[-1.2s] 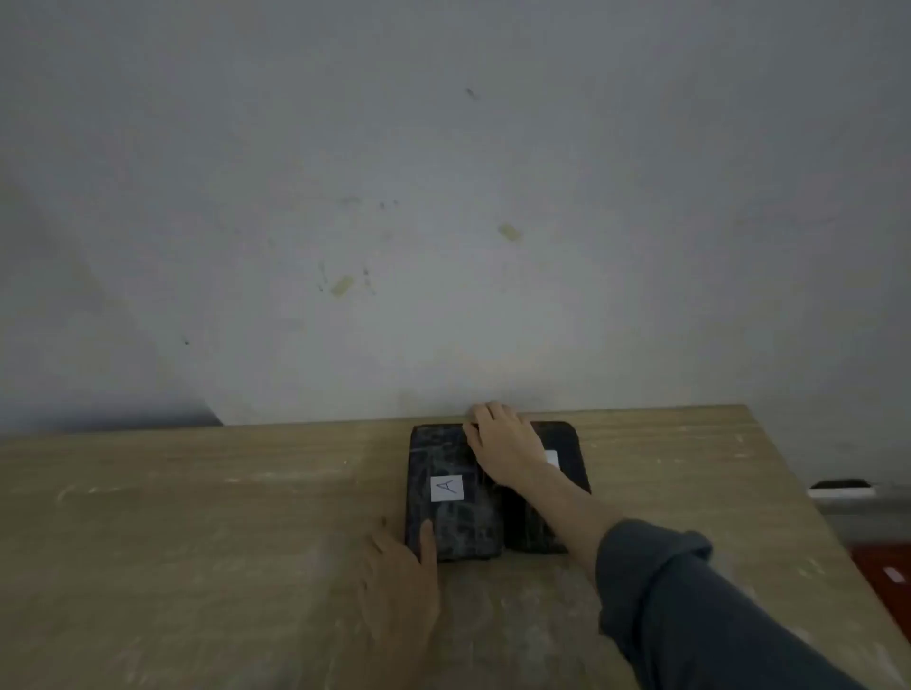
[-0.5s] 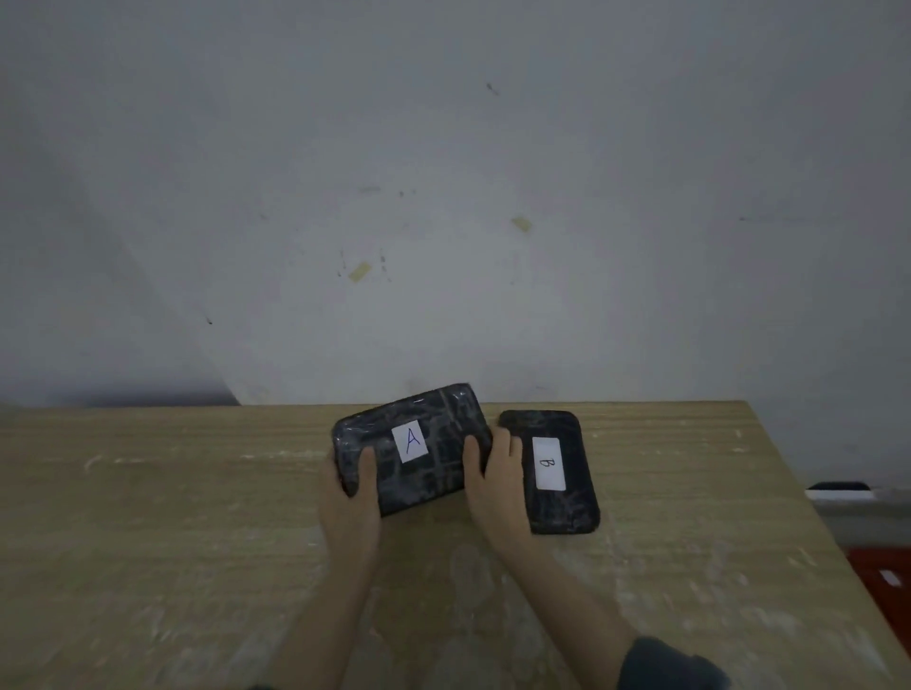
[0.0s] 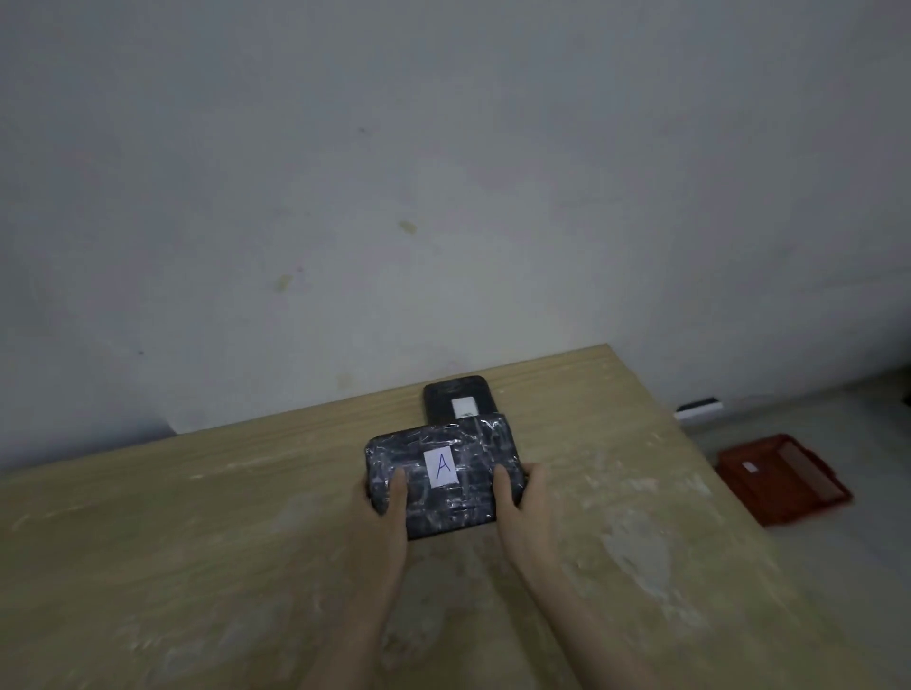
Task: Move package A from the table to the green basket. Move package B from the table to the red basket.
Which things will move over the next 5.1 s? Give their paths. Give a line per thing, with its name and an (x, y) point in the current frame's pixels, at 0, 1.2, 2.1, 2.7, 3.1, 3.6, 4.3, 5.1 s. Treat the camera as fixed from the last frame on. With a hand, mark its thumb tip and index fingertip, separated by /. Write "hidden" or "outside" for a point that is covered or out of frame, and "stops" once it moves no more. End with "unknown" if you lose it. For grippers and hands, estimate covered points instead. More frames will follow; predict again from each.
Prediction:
black wrapped package labeled A: (444, 474) (879, 466) (720, 495) (671, 538) stops
left hand: (400, 469)/(392, 466) (876, 455)/(851, 462) (717, 490)/(704, 496) (667, 536)/(656, 541) (685, 521)/(668, 513) (750, 385)/(720, 377) (592, 428)/(553, 427) (432, 429)/(413, 426)
right hand: (496, 468)/(501, 472) outside (751, 485)/(756, 490) (694, 526)/(700, 528) (721, 507)/(723, 504) (788, 355)/(768, 350) (641, 367)/(624, 363) (508, 416)/(511, 421)

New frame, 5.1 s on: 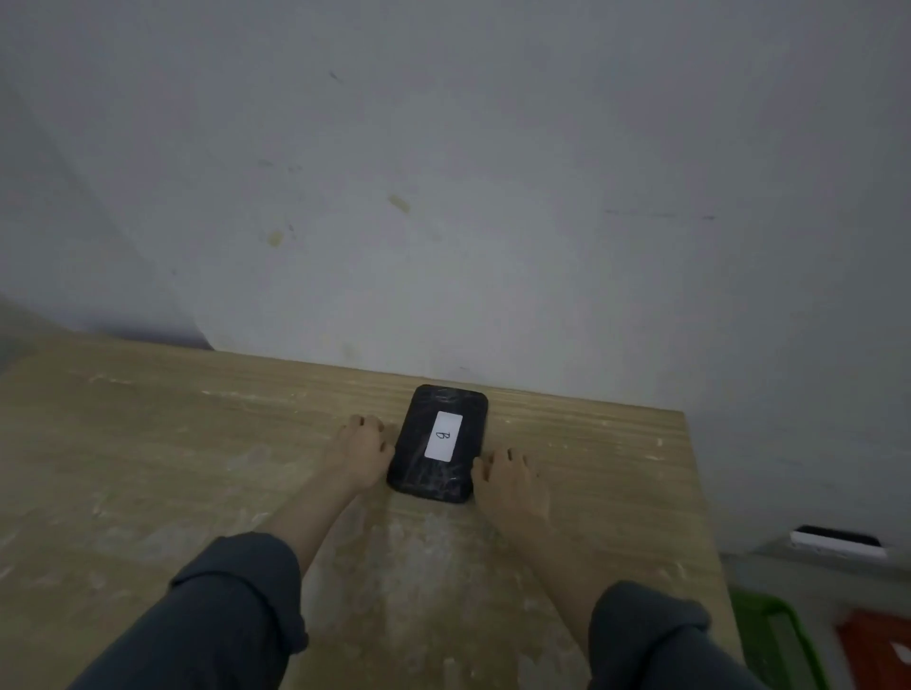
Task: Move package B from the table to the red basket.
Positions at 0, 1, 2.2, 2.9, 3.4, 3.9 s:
black wrapped package labeled B: (440, 442) (428, 415) (772, 658) outside outside outside
left hand: (385, 437)/(375, 424) (378, 381)/(377, 400) (676, 601)/(689, 620) outside outside outside
right hand: (480, 457)/(491, 462) (468, 403)/(487, 408) outside/(874, 681) outside outside outside

